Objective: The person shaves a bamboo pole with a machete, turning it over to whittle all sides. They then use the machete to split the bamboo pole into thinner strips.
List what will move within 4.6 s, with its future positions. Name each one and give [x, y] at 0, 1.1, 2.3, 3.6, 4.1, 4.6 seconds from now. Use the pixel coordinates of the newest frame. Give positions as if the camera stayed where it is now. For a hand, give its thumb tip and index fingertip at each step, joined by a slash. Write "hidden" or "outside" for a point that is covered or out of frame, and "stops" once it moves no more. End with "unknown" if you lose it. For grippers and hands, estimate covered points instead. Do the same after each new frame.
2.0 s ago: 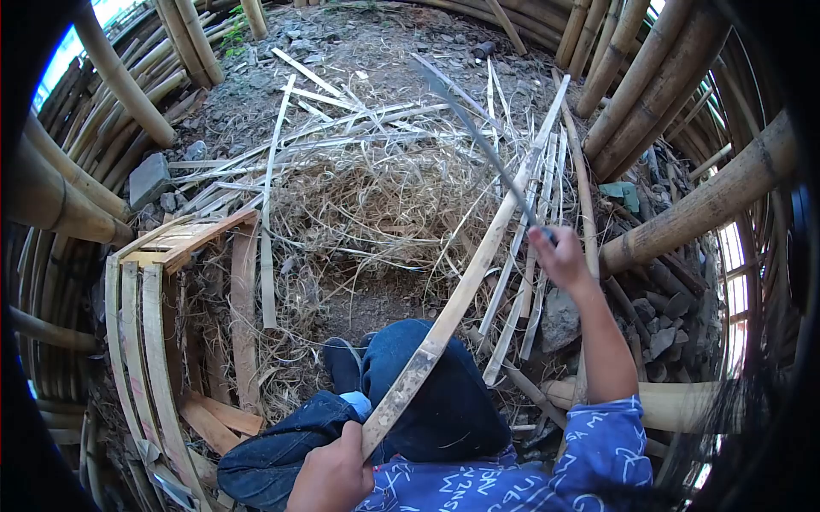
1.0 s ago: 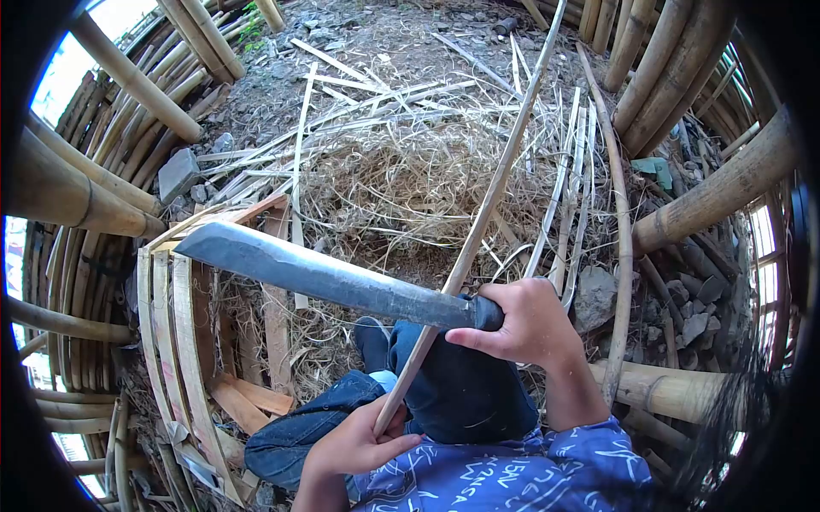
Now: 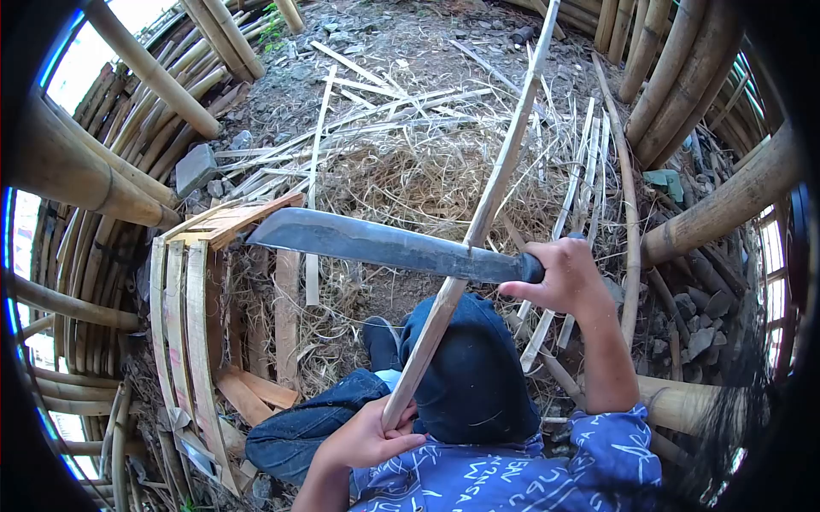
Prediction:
steel machete with dark handle: [404, 252] [393, 249] [511, 168] [385, 248] [466, 203] [521, 169]
long split bamboo pole: [477, 230] [469, 227] [487, 235] [454, 218] [513, 242] [519, 251]
left hand: [427, 439]/[405, 420] [424, 438]/[403, 417] [408, 453]/[386, 429] [367, 370]/[343, 380] [364, 414]/[342, 423] [357, 429]/[335, 439]
right hand: [497, 288]/[536, 270] [485, 283]/[516, 265] [561, 242]/[575, 255] [465, 298]/[493, 287] [533, 270]/[562, 264] [569, 236]/[595, 252]

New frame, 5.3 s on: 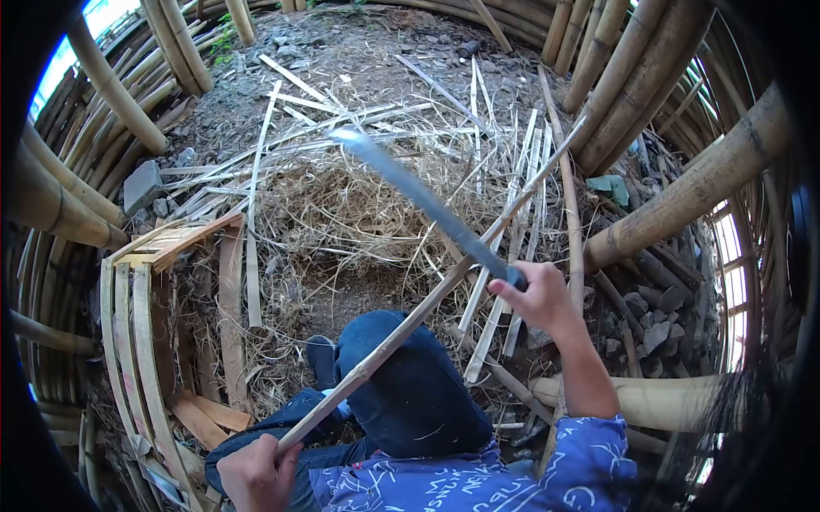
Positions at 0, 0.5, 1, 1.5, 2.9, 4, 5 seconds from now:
steel machete with dark handle: [436, 211] [462, 181] [493, 165] [487, 175] [481, 220] [348, 226] [352, 177]
long split bamboo pole: [448, 282] [441, 275] [443, 288] [434, 291] [415, 229] [391, 235] [393, 225]
left hand: [288, 445]/[274, 454] [299, 464]/[281, 448] [271, 447]/[264, 459] [287, 460]/[280, 462] [328, 444]/[314, 431] [352, 427]/[336, 428] [344, 437]/[328, 423]
right hand: [487, 283]/[512, 288] [512, 237]/[536, 255] [520, 245]/[533, 271] [516, 235]/[530, 260] [454, 283]/[463, 285] [456, 255]/[460, 249] [445, 239]/[448, 239]

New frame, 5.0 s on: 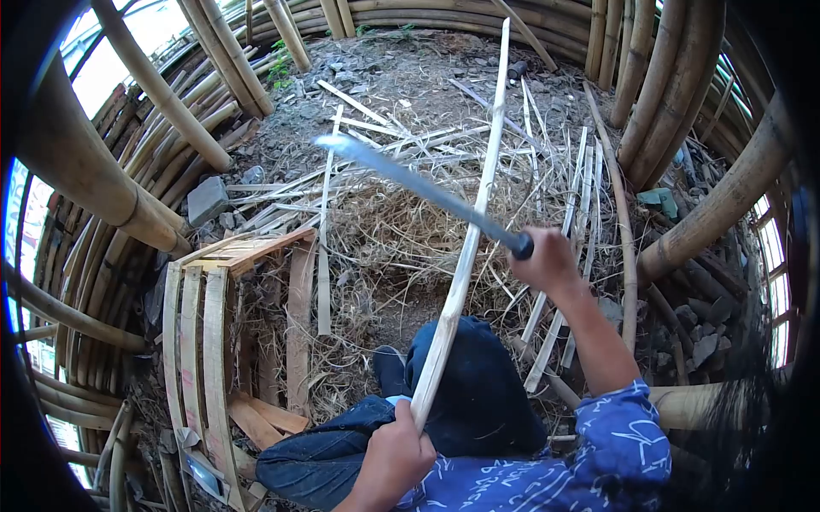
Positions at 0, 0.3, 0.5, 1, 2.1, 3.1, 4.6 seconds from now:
steel machete with dark handle: [433, 193] [458, 154] [445, 160] [467, 132] [441, 139] [395, 303] [434, 245]
long split bamboo pole: [473, 234] [472, 238] [473, 225] [470, 234] [472, 235] [489, 249] [484, 258]
right hand: [516, 248]/[518, 248] [528, 215]/[532, 219] [521, 219]/[526, 221] [535, 178]/[538, 183] [513, 181]/[517, 190] [507, 312]/[516, 299] [531, 261]/[539, 259]

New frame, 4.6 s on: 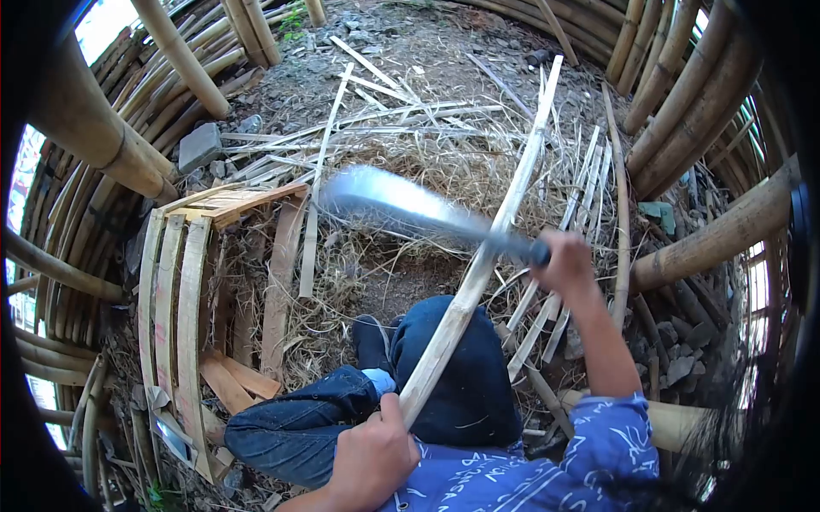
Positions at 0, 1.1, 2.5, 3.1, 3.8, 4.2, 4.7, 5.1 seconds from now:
steel machete with dark handle: [436, 218] [471, 177] [462, 184] [502, 155] [498, 159] [466, 184] [427, 209] [391, 288]
long split bamboo pole: [493, 241] [495, 232] [498, 222] [490, 238] [461, 234] [453, 216] [503, 234] [492, 241]
left hand: [396, 428]/[394, 403] [390, 423]/[387, 406] [360, 456]/[359, 436] [340, 465]/[340, 444] [319, 465]/[316, 443] [346, 422]/[333, 408] [395, 432]/[383, 419] [393, 431]/[381, 422]
right hand: [535, 251]/[543, 250] [541, 242]/[548, 242] [538, 241]/[548, 241] [564, 204]/[570, 207] [549, 222]/[555, 230] [488, 285]/[497, 289] [503, 303]/[510, 293] [495, 333]/[503, 321]

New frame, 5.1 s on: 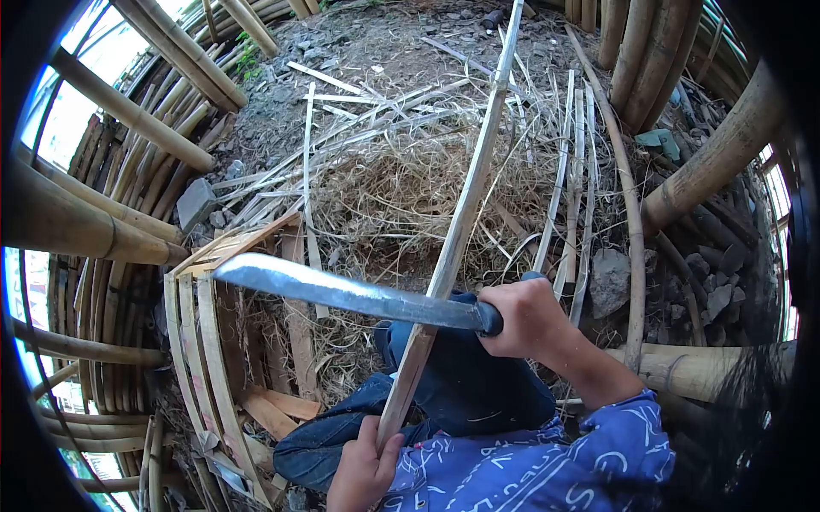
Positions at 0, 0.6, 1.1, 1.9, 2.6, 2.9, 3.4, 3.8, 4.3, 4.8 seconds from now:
steel machete with dark handle: [365, 298] [374, 316] [392, 309] [399, 300] [370, 304] [506, 138] [361, 313] [373, 294] [401, 280] [349, 280]
long split bamboo pole: [461, 224] [449, 241] [452, 242] [445, 230] [447, 242] [441, 241] [440, 239] [436, 243] [440, 241] [438, 218]
left hand: [398, 434]/[388, 426] [396, 437]/[387, 432] [393, 438]/[384, 432] [401, 430]/[385, 427] [397, 431]/[384, 429] [389, 449]/[380, 438] [404, 435]/[393, 435] stops
right hand: [483, 320]/[489, 305] [491, 303]/[499, 288] [509, 300]/[516, 279] [517, 300]/[524, 280] [484, 279]/[490, 260] [570, 203]/[576, 204] [484, 309]/[488, 292] [491, 286]/[495, 267] [513, 273]/[519, 255] [466, 268]/[472, 251]

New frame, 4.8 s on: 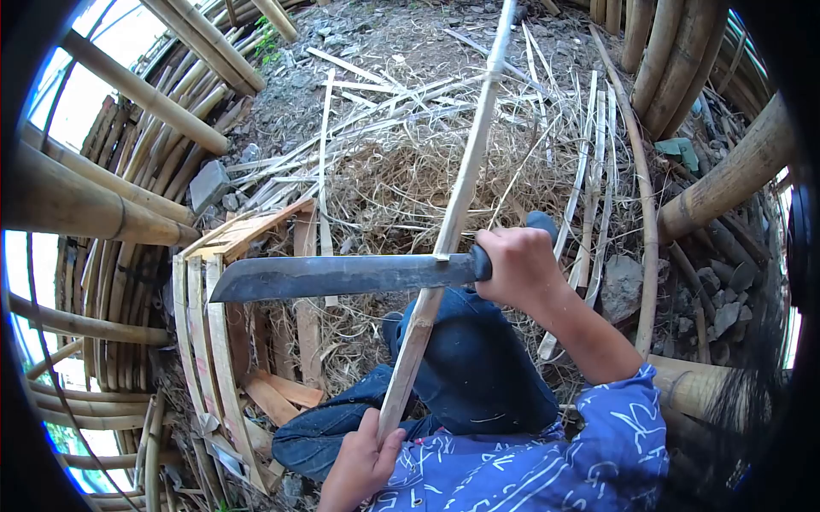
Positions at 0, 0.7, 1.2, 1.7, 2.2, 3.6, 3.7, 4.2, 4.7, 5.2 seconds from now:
steel machete with dark handle: [361, 273] [432, 199] [406, 222] [429, 211] [409, 221] [406, 159] [410, 152] [442, 132] [447, 126] [498, 89]
long split bamboo pole: [456, 214] [454, 218] [454, 209] [459, 218] [441, 213] [450, 219] [453, 224] [452, 232] [445, 232] [426, 252]
left hand: [401, 429]/[382, 428] [400, 430]/[382, 431] [390, 454]/[372, 431] [380, 468]/[370, 453] [370, 466]/[361, 463] [363, 469]/[356, 458] [362, 470]/[355, 459] [361, 473]/[357, 460] [358, 471]/[351, 457] [340, 470]/[334, 457]
right hand: [482, 267]/[489, 250] [539, 237]/[545, 231] [516, 240]/[525, 224] [537, 228]/[543, 215] [522, 241]/[528, 233] [517, 184]/[516, 182] [524, 167]/[522, 166] [540, 156]/[540, 155] [541, 148]/[544, 151] [547, 143]/[555, 143]

